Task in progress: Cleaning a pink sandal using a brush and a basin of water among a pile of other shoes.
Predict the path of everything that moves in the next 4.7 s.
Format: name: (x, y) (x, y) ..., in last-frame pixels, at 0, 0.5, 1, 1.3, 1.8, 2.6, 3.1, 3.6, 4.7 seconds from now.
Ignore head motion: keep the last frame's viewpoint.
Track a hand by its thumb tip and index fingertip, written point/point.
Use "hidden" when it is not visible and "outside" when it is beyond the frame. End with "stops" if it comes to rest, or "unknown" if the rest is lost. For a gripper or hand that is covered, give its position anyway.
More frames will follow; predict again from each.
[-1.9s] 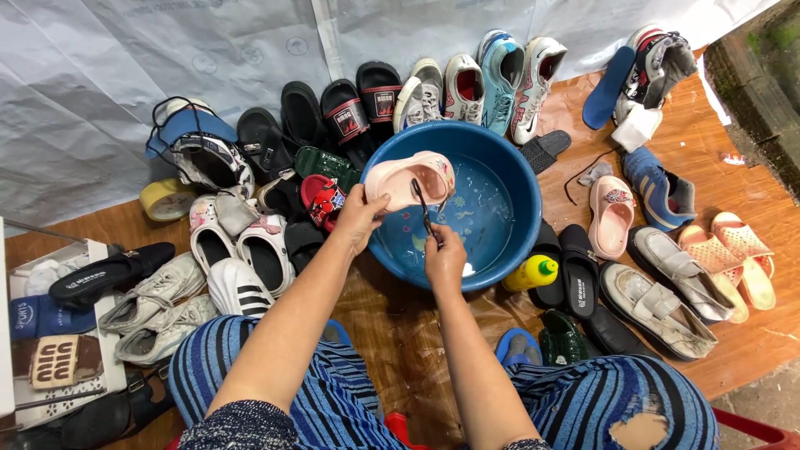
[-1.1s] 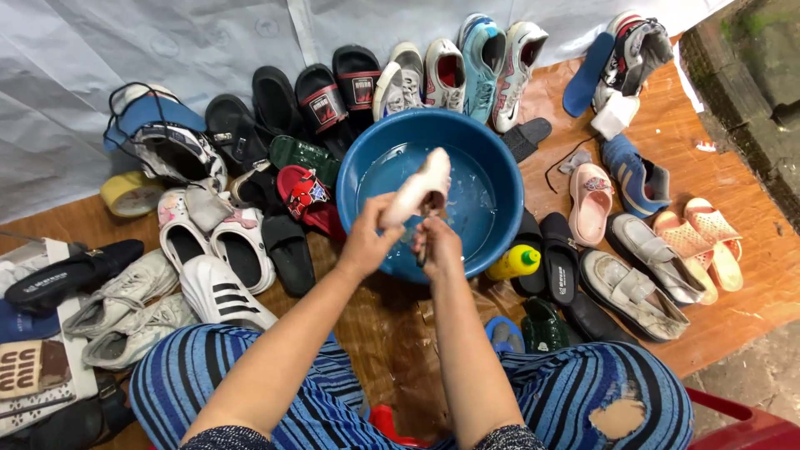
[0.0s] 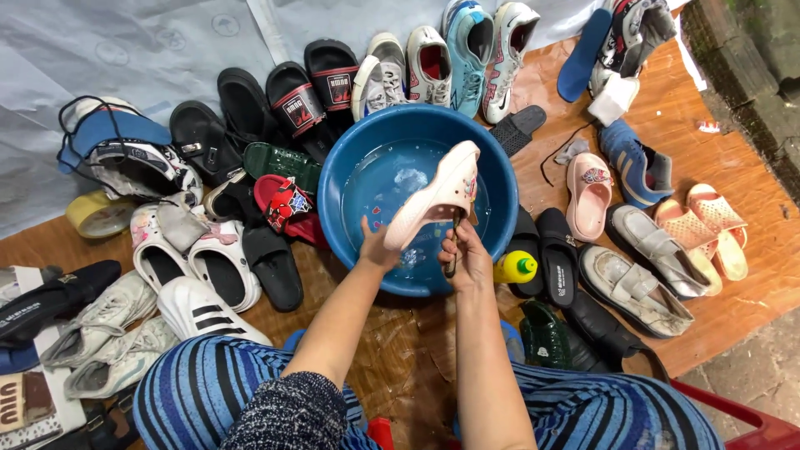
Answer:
pink sandal with charms: (436, 194) (437, 192) (411, 188) (364, 165) (365, 179) (350, 172) (355, 162) (371, 179) (358, 176)
black toothbrush: (452, 244) (452, 239) (431, 239) (375, 229) (375, 223) (349, 236) (357, 225) (379, 215) (382, 221)
left hand: (396, 253)/(395, 242) (398, 262)/(380, 207) (378, 231)/(358, 225) (349, 212)/(340, 213) (346, 220)/(332, 220) (331, 220)/(323, 219) (325, 217)/(319, 213) (334, 219)/(329, 214) (324, 209)/(323, 208)
right hand: (455, 228)/(458, 219) (456, 226)/(459, 216) (429, 233)/(439, 217) (393, 256)/(388, 237) (392, 254)/(386, 235) (371, 270)/(363, 250) (380, 265)/(371, 241) (392, 255)/(384, 234) (399, 256)/(390, 237)

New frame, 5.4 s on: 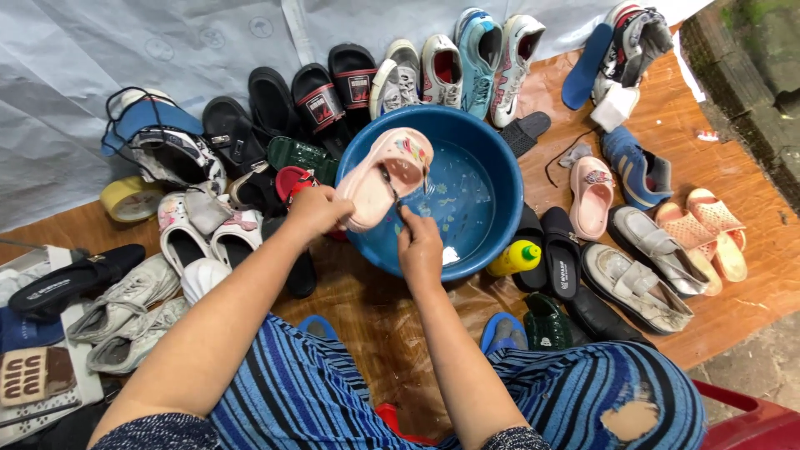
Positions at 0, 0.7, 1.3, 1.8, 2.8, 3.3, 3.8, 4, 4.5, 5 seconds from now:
pink sandal with charms: (385, 176) (365, 167) (377, 186) (357, 191) (361, 206) (354, 204) (348, 205) (348, 199) (349, 211) (353, 212)
black toothbrush: (395, 196) (359, 212) (391, 201) (446, 205) (436, 206) (431, 216) (432, 222) (442, 206) (425, 216) (430, 207)
left hand: (352, 208)/(344, 210) (337, 196)/(329, 196) (347, 204)/(332, 205) (320, 183)/(312, 185) (315, 204)/(312, 202) (304, 204)/(303, 203) (304, 204)/(301, 201) (312, 206)/(303, 205) (318, 210)/(305, 211) (310, 209)/(308, 207)
right hand: (406, 229)/(399, 212) (379, 246)/(371, 225) (400, 234)/(394, 214) (459, 220)/(453, 206) (445, 216)/(438, 207) (443, 226)/(437, 214) (444, 230)/(438, 221) (463, 226)/(457, 220) (438, 225)/(429, 217) (441, 215)/(434, 206)

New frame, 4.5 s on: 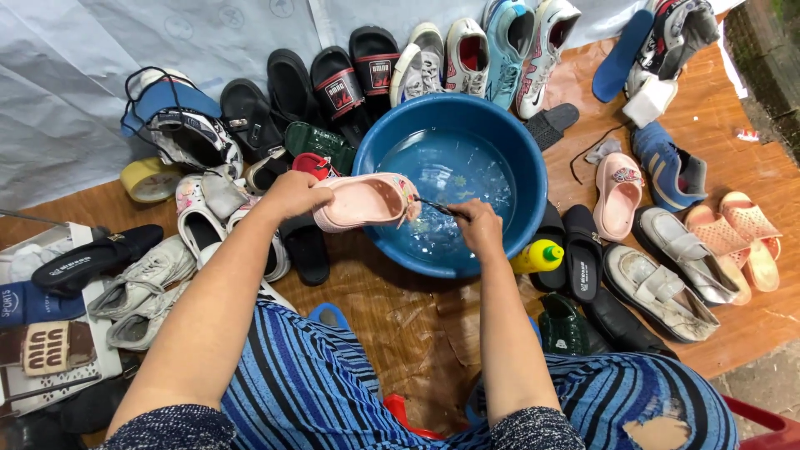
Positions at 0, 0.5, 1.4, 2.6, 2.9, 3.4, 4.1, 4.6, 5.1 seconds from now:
pink sandal with charms: (366, 201) (371, 202) (370, 191) (381, 159) (379, 149) (377, 149) (385, 163) (384, 171) (382, 161)
black toothbrush: (444, 209) (449, 200) (451, 219) (383, 214) (378, 219) (384, 214) (371, 211) stops
left hand: (335, 198)/(322, 199) (327, 198)/(325, 195) (341, 205)/(329, 205) (355, 192)/(344, 187) (356, 188)/(344, 183) (350, 188)/(343, 186) (356, 192)/(348, 191) (351, 201)/(346, 197) (348, 196)/(340, 192)
right hand: (456, 219)/(448, 210) (460, 208)/(454, 200) (470, 237)/(470, 234) (392, 249)/(386, 222) (393, 255)/(384, 229) (396, 249)/(389, 222) (385, 249)/(378, 221) (383, 251)/(377, 224) (377, 252)/(372, 224)

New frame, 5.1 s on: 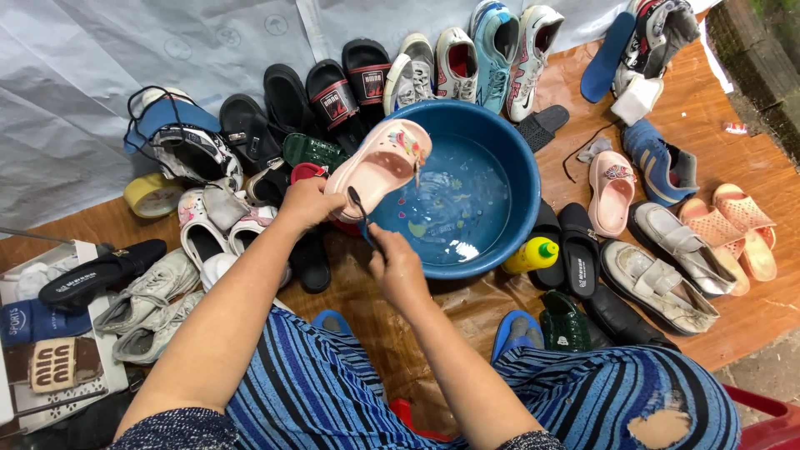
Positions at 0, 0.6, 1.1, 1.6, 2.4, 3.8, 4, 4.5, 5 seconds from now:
pink sandal with charms: (378, 166) (380, 170) (397, 191) (390, 183) (387, 178) (351, 207) (355, 212) (359, 206) (363, 203)
black toothbrush: (365, 217) (395, 206) (413, 208) (407, 207) (383, 208) (445, 211) (430, 212) (432, 198) (444, 201)
left hand: (345, 201)/(338, 198) (349, 202)/(339, 196) (367, 217)/(353, 208) (366, 213)/(349, 202) (362, 206)/(342, 197) (323, 211)/(307, 198) (316, 213)/(312, 198) (312, 208)/(318, 187) (314, 208)/(317, 185)
right hand: (375, 254)/(370, 227) (398, 244)/(395, 218) (411, 234)/(412, 212) (405, 240)/(406, 216) (390, 244)/(389, 220) (467, 225)/(461, 221) (440, 220)/(433, 211) (449, 207)/(444, 200) (453, 209)/(448, 202)

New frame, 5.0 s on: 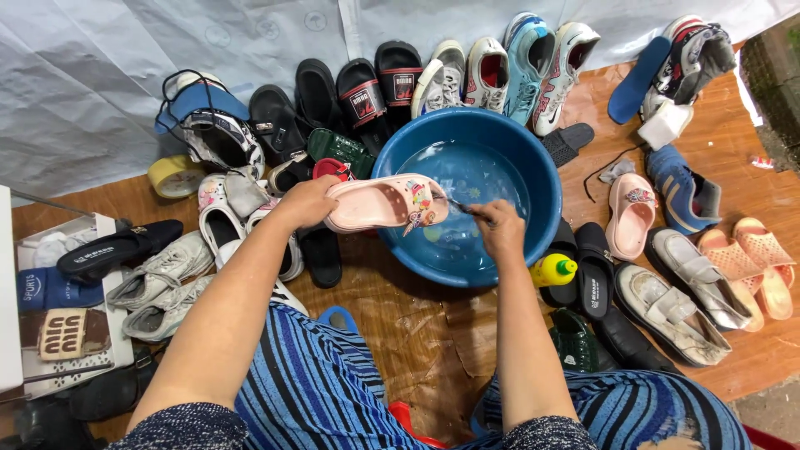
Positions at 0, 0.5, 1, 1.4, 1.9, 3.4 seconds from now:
pink sandal with charms: (385, 204) (390, 196) (391, 196) (399, 200) (393, 189) (388, 221)
black toothbrush: (465, 209) (453, 216) (455, 215) (458, 208) (461, 207) (432, 209)
left hand: (337, 204)/(341, 182) (337, 199)/(339, 176) (341, 199)/(343, 176) (356, 215)/(350, 198) (348, 205)/(344, 187) (355, 214)/(354, 197)
right hand: (474, 217)/(469, 210) (461, 220)/(455, 211) (466, 219)/(459, 211) (461, 211)/(456, 201) (466, 213)/(462, 203) (435, 236)/(439, 221)

